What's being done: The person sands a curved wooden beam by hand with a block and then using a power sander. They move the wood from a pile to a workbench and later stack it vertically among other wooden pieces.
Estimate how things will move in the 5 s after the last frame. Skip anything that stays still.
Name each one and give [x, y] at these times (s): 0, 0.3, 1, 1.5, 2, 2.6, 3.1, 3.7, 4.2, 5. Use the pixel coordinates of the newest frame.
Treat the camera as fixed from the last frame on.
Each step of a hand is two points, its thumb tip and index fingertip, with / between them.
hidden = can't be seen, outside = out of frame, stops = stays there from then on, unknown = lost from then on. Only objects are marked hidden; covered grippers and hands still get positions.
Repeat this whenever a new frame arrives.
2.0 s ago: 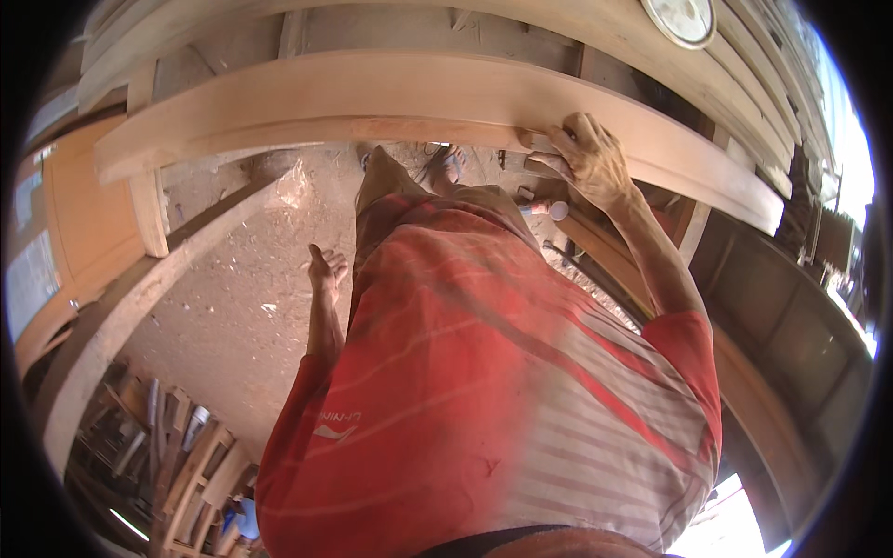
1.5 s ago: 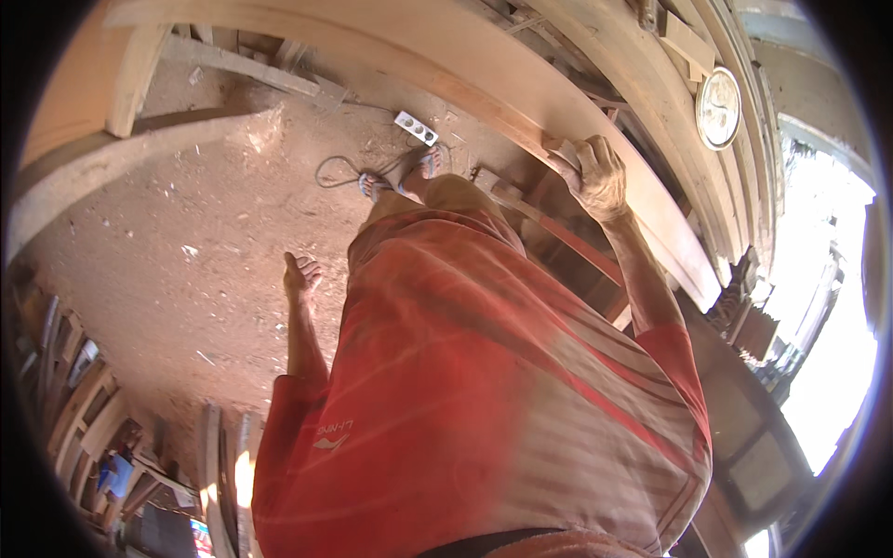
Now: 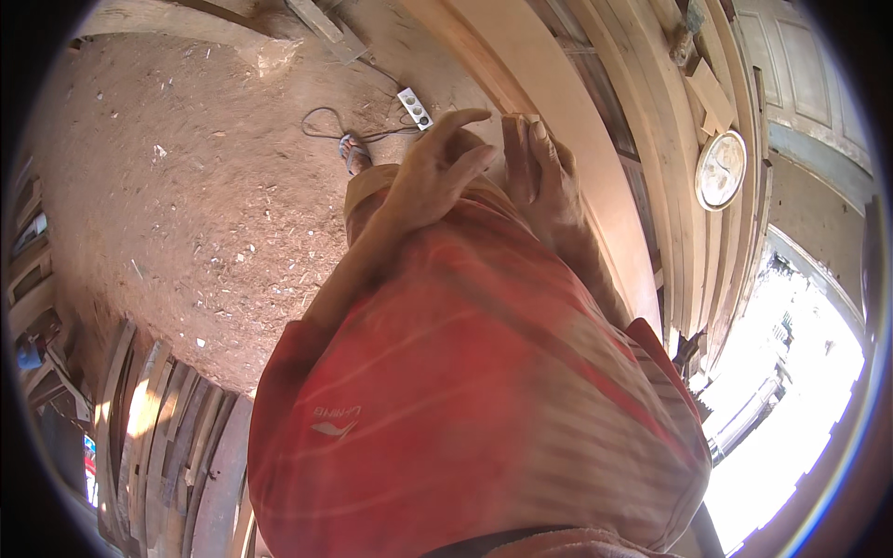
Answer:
small sandpaper-wrapped sanding block: [518, 146] [512, 159] [493, 161] [548, 154] [473, 42] [497, 65] [501, 49] [489, 36] [508, 56] outside
left hand: [488, 150]/[488, 125] [501, 143]/[509, 128] [480, 156]/[476, 146] [434, 162]/[419, 141] [371, 178]/[359, 169] [339, 259]/[339, 262] [347, 263]/[355, 271] [328, 233]/[333, 240] [322, 232]/[328, 242] [367, 100]/[362, 95]
right hand: [531, 135]/[513, 123] [534, 132]/[493, 139] [487, 180]/[486, 157] [544, 153]/[557, 137] [459, 37]/[477, 29] [476, 55]/[491, 39] [480, 49]/[498, 29] [469, 33]/[486, 26] [489, 52]/[507, 44] outside

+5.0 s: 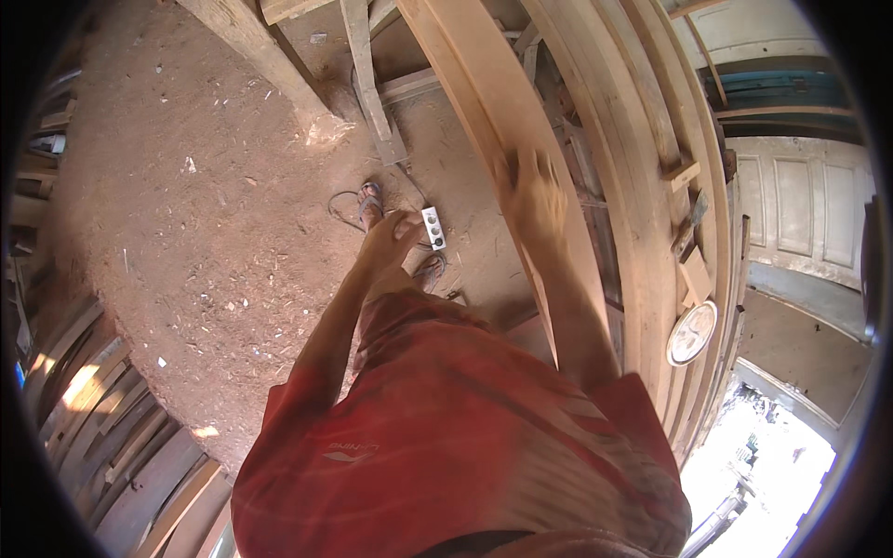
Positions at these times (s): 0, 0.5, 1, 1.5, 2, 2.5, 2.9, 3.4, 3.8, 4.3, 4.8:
small sandpaper-wrapped sanding block: [511, 167] [455, 42] outside outside outside [446, 14] [478, 81] [499, 139] [583, 326] [525, 225] [458, 251]
left hand: [419, 230]/[413, 221] [489, 187]/[465, 148] [482, 113]/[466, 109] [485, 114]/[473, 113] [484, 122]/[474, 117] [476, 116]/[469, 107] [317, 166]/[308, 175] [377, 132]/[365, 117] [460, 86]/[455, 40] [445, 77]/[456, 47] [424, 73]/[450, 50]
right hand: [501, 161]/[516, 157] [444, 39]/[462, 39] outside outside outside outside [467, 77]/[479, 65] [488, 132]/[501, 124] [590, 312]/[592, 311] [515, 218]/[524, 220] [445, 238]/[454, 249]

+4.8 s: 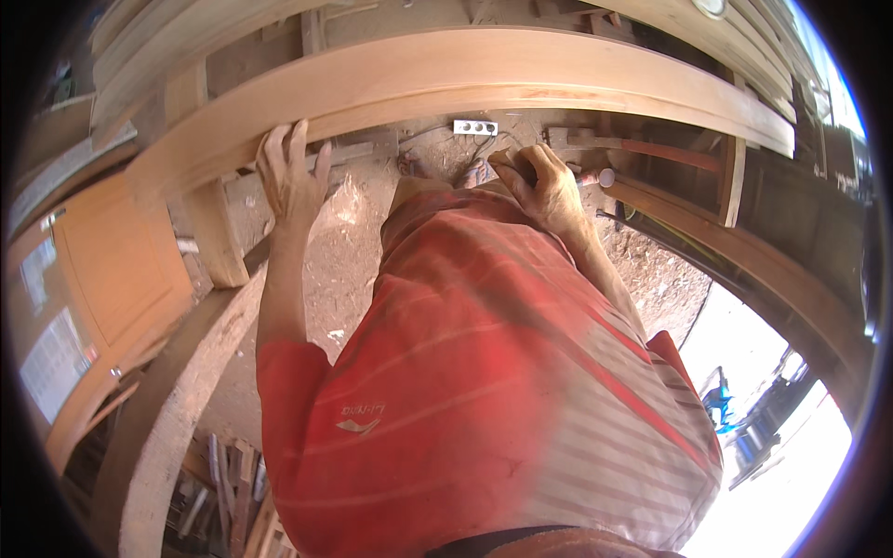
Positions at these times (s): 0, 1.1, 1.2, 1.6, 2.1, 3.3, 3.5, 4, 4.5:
small sandpaper-wrapped sanding block: [519, 165] [596, 117] [583, 106] [582, 94] [590, 98] [614, 87] [721, 119] [701, 108] [705, 109]
left hand: [326, 148]/[305, 123] [405, 119]/[437, 52] [404, 120]/[435, 52] [402, 115]/[429, 48] [393, 122]/[412, 49] [525, 125]/[544, 51] [584, 117]/[610, 69] [606, 95]/[642, 58] [605, 108]/[631, 70]
right hand: [503, 173]/[516, 167] [587, 117]/[599, 120] [574, 113]/[588, 108] [599, 109]/[596, 95] [612, 115]/[611, 106] [620, 103]/[615, 87] [722, 126]/[723, 112] [701, 118]/[703, 107] [706, 121]/[708, 107]

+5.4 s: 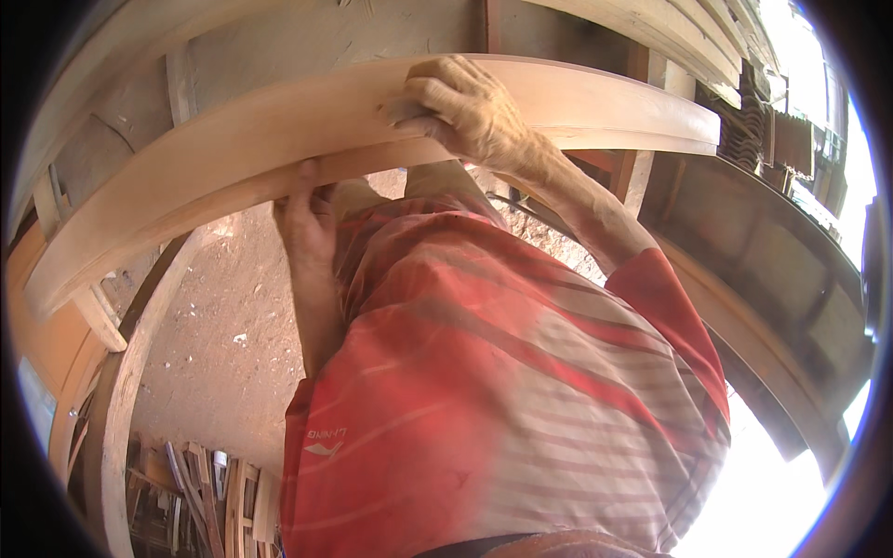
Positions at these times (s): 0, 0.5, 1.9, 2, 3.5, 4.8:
small sandpaper-wrapped sanding block: [405, 110] [418, 151] [234, 186] [255, 186] [640, 157] [561, 123]
left hand: [309, 165]/[296, 144] [274, 173]/[268, 147] [242, 185]/[250, 147] [237, 191]/[248, 148] [351, 191]/[365, 179] [551, 129]/[564, 112]
right hand: [406, 124]/[404, 97] [419, 164]/[412, 143] [257, 185]/[239, 173] [279, 179]/[260, 167] [629, 157]/[640, 154] [605, 192]/[603, 182]

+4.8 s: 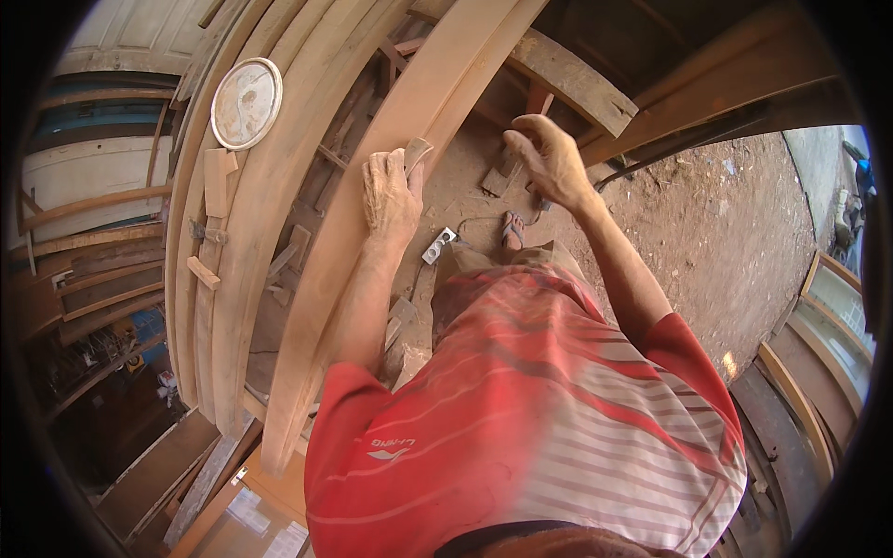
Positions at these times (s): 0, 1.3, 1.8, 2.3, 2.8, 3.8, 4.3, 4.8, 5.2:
small sandpaper-wrapped sanding block: [414, 155] outside outside outside outside [492, 39] [468, 69] [409, 157] [539, 45]
left hand: [417, 166]/[401, 152] outside outside outside outside outside [488, 65]/[458, 68] [425, 158]/[402, 154] [555, 62]/[530, 59]
right hand: [511, 137]/[519, 124] [607, 90]/[608, 100] [608, 92]/[612, 104] [609, 93]/[612, 106] [610, 92]/[612, 102] [610, 93]/[614, 105] [611, 83]/[611, 93] [613, 80]/[615, 97] [618, 74]/[623, 84]

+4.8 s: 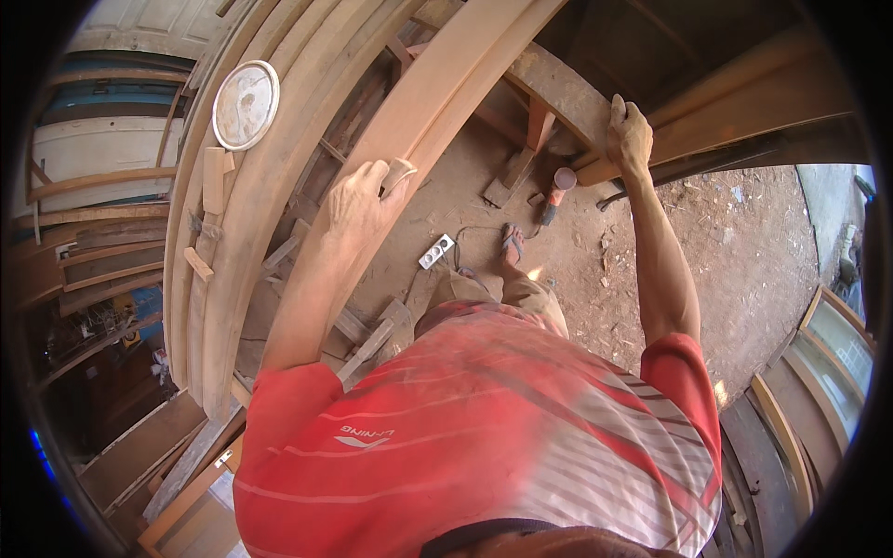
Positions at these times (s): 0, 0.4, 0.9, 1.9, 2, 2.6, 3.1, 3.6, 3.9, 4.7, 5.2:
small sandpaper-wrapped sanding block: [396, 174] [536, 63] [461, 300] [428, 276] [409, 269] [284, 195] [245, 367] [247, 349] [250, 292] [257, 317] [271, 282]
long grooved wooden plank: [352, 216] [352, 216] [352, 216] [325, 235] [323, 229] [319, 244] [336, 266] [341, 272] [343, 268] [358, 235] [341, 248]
left hand: [412, 176]/[390, 171] [552, 81]/[527, 76] [477, 300]/[457, 292] [295, 322]/[281, 280] [289, 322]/[278, 278] [264, 352]/[219, 327] [260, 392]/[242, 387] [258, 392]/[242, 389] [258, 394]/[243, 392] [262, 394]/[244, 391] [256, 386]/[243, 375]
right hand: [616, 100]/[617, 118] [622, 95]/[627, 105] [453, 293]/[468, 280] [428, 291]/[428, 272] [406, 283]/[409, 261] [284, 208]/[292, 184] [247, 364]/[237, 361] [250, 351]/[243, 347] [254, 300]/[254, 291] [262, 312]/[260, 308] [274, 288]/[276, 280]

